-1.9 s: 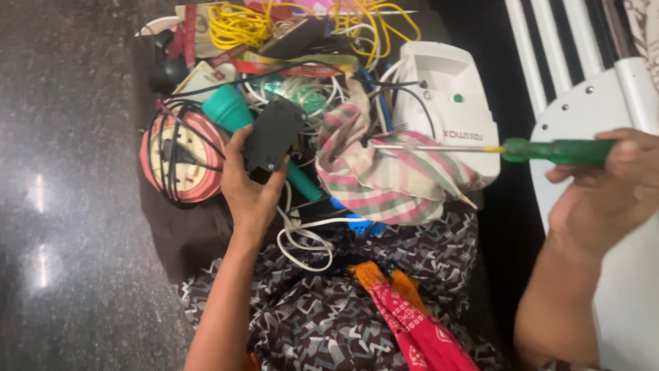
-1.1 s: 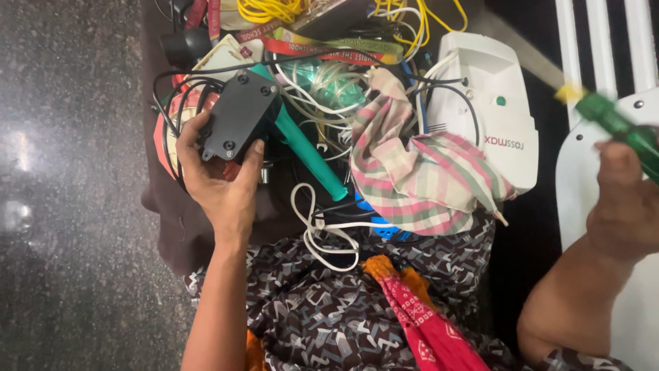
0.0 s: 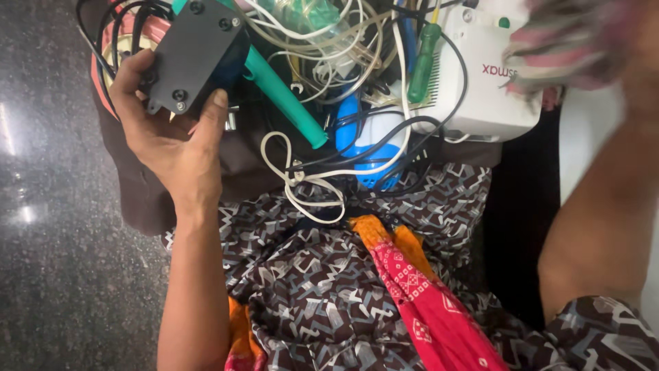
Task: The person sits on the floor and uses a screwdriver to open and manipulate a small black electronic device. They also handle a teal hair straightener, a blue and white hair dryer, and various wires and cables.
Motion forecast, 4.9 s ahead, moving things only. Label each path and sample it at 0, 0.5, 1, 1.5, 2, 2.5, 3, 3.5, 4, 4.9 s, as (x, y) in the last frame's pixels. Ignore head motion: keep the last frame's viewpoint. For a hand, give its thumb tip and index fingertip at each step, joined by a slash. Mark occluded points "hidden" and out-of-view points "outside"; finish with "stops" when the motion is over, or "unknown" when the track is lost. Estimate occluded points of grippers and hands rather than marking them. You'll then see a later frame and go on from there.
small black electronic device: (198, 57) (194, 65) (263, 133) (278, 136) (258, 153) (274, 129) (300, 16) (295, 11) (293, 15) (295, 23)
pink, green and white checked cloth: (561, 49) (452, 41) (512, 41) (503, 54) (503, 54) (485, 37) (505, 38) stops
left hand: (224, 95)/(152, 64) (222, 104)/(150, 72) (274, 161)/(232, 115) (282, 168)/(245, 126) (274, 180)/(229, 142) (288, 159)/(237, 113) (301, 60)/outside (301, 59)/outside (301, 63)/(250, 3) (308, 61)/(260, 13)
right hand: (502, 9)/outside (445, 98)/(462, 38) (539, 58)/(545, 21) (300, 44)/outside (298, 111)/(280, 44) outside (408, 10)/(408, 6) (394, 15)/(395, 14) (385, 3)/(387, 6) outside

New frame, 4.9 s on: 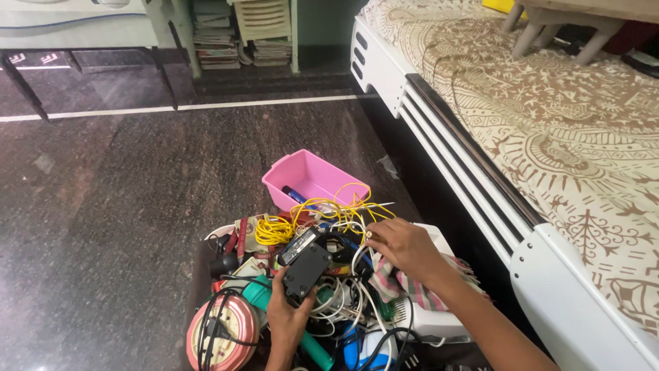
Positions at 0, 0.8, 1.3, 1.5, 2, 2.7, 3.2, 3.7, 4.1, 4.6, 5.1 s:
small black electronic device: (306, 271) (312, 259) (311, 257) (311, 259) (310, 256) (308, 255) (305, 247) stops
amber-handled screwdriver: hidden (354, 207) (349, 199) (351, 210) (355, 206) (350, 208) (335, 215) hidden hidden hidden (320, 220)
left hand: (314, 290)/(288, 269) (316, 277)/(291, 251) (316, 279)/(293, 252) (314, 279)/(291, 253) (317, 273)/(289, 251) (314, 271)/(287, 249) (312, 263)/(282, 242) (311, 261)/(284, 240) stops
right hand: (369, 244)/(371, 230) (347, 207)/(341, 207) (343, 202)/(340, 203) (349, 210)/(343, 212) (343, 208)/(344, 210) (342, 206)/(345, 210) (343, 207)/(356, 209) (361, 210)/(373, 220) (359, 207)/(370, 219) (368, 209)/(374, 219) (337, 209)/(339, 214)

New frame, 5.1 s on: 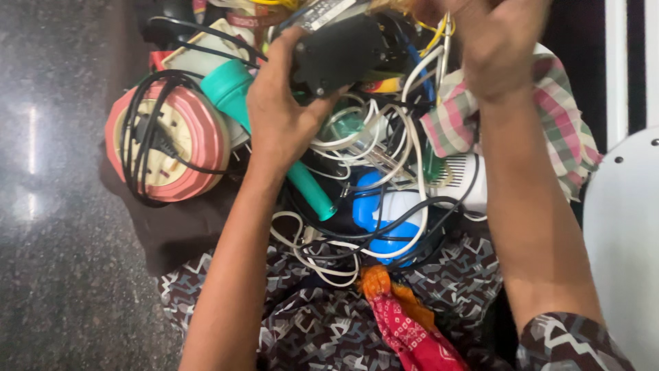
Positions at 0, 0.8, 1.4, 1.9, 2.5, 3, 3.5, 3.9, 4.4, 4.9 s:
amber-handled screwdriver: (402, 5) (385, 28) (360, 14) (373, 36) (366, 40) (359, 92) (355, 110) (350, 107) hidden hidden
left hand: (342, 84)/(300, 27) (344, 89)/(299, 29) (339, 89)/(297, 30) (335, 91)/(292, 26) (337, 90)/(293, 25) (336, 89)/(295, 28) (339, 87)/(294, 21) (339, 90)/(296, 24) (328, 95)/(292, 31) (320, 95)/(292, 39)
right hand: outside/(450, 0) (381, 31)/(389, 26) outside (403, 17)/outside (381, 21)/(386, 0) (347, 107)/(368, 73) (341, 117)/(387, 126) (382, 130)/(365, 114) (338, 142)/(346, 135) (351, 149)/(350, 139)

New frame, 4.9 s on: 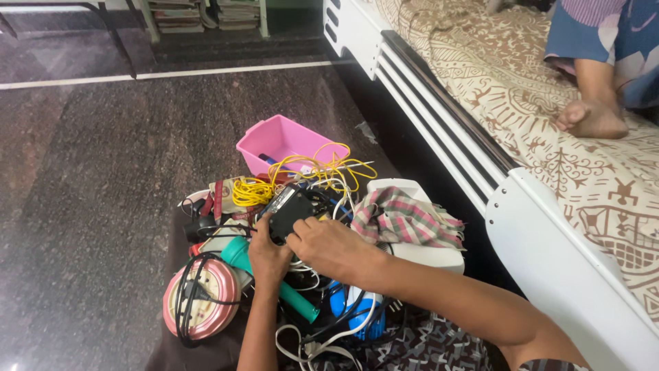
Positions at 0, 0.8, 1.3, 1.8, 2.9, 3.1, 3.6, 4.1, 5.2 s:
small black electronic device: (290, 214) (292, 218) (289, 217) (290, 215) (292, 217) (293, 216) (294, 217) (295, 218) (281, 227)
amber-handled screwdriver: hidden (306, 238) (345, 196) (337, 201) (337, 205) (335, 206) (337, 206) (338, 205) (341, 225)
left hand: (292, 235)/(270, 211) (302, 237)/(275, 210) (297, 235)/(272, 211) (299, 232)/(273, 207) (301, 234)/(276, 207) (301, 235)/(276, 207) (300, 235)/(276, 207) (305, 233)/(279, 208) (278, 239)/(263, 222)
right hand: (304, 249)/(302, 244) (310, 249)/(324, 241) (344, 198)/(348, 190) (339, 204)/(341, 195) (341, 209)/(343, 202) (336, 208)/(344, 204) (349, 211)/(343, 206) (345, 210)/(340, 203) (349, 232)/(350, 225)

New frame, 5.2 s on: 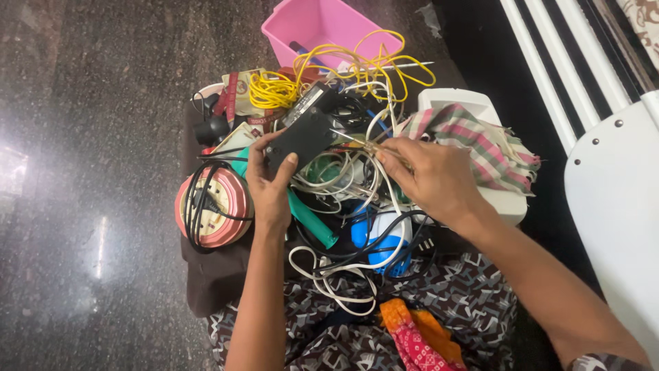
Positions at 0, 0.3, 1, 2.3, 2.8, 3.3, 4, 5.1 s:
small black electronic device: (301, 142) (294, 143) (286, 137) (327, 127) (322, 135) (280, 159) (293, 139) (289, 142)
amber-handled screwdriver: (373, 147) (374, 140) (331, 113) hidden hidden (363, 121) (350, 87) (331, 106)
left hand: (295, 157)/(280, 135) (306, 172)/(268, 136) (266, 155)/(303, 146) (330, 183)/(301, 145) (250, 145)/(238, 124) (242, 138)/(280, 130) (260, 115)/(293, 110) (252, 118)/(281, 107)
right hand: (381, 158)/(384, 148) (390, 152)/(389, 142) (331, 150)/(326, 128) (352, 143)/(338, 114) (346, 152)/(334, 111) (358, 129)/(347, 118) (359, 95)/(370, 77) (332, 106)/(340, 91)

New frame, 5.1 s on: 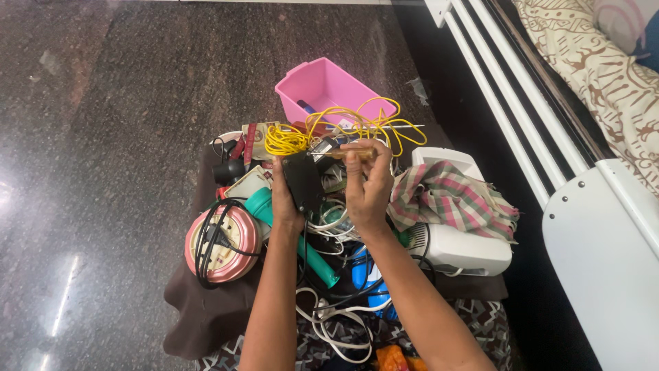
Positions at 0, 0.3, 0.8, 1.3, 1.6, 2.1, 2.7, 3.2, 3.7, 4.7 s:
small black electronic device: (303, 182) (303, 182) (302, 184) (301, 182) (302, 185) (324, 195) (302, 186) (306, 189) (299, 195) (295, 194)
amber-handled screwdriver: (350, 154) (347, 152) (353, 155) (349, 168) (350, 170) (354, 166) (337, 174) (332, 174) (333, 180) (336, 195)
left hand: (273, 159)/(297, 151) (273, 160)/(300, 153) (276, 160)/(303, 160) (284, 153)/(301, 144) (295, 152)/(307, 147) (323, 164)/(339, 170) (283, 146)/(313, 156) (291, 148)/(318, 159) (295, 160)/(312, 164) (306, 175)/(306, 168)
right hand: (352, 153)/(358, 142) (346, 153)/(354, 144) (357, 161)/(358, 146) (360, 168)/(352, 186) (355, 169)/(349, 184) (354, 167)/(352, 182) (344, 193)/(336, 169) (339, 191)/(332, 168) (340, 196)/(338, 178) (344, 208)/(341, 187)

